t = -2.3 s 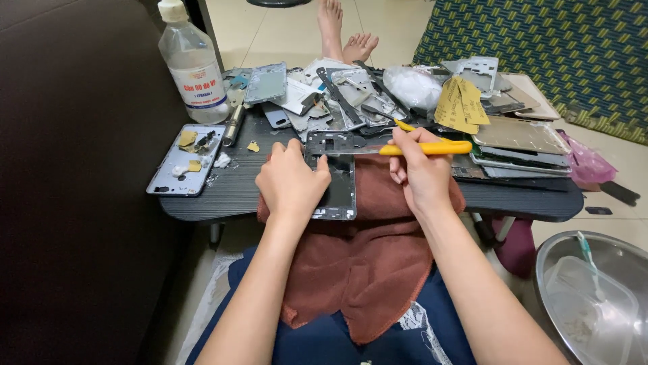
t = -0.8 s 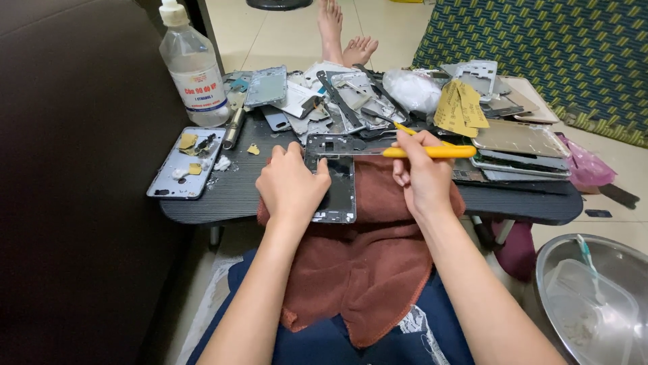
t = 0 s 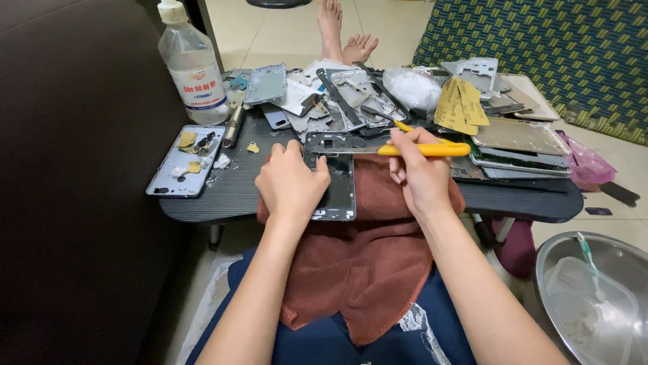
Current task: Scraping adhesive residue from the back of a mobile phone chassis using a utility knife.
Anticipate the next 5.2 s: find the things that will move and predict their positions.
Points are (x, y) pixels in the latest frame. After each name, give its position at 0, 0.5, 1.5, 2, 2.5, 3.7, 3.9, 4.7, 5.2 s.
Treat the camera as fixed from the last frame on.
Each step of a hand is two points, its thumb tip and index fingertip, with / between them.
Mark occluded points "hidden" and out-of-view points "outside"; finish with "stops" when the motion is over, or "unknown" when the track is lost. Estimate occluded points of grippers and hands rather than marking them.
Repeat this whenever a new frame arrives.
right hand: (394, 129)/(391, 144) (389, 131)/(388, 146) (396, 128)/(392, 143) (392, 131)/(388, 146) (391, 130)/(391, 140) (425, 121)/(415, 137) (423, 120)/(413, 138) (416, 120)/(409, 137) (417, 120)/(410, 137)

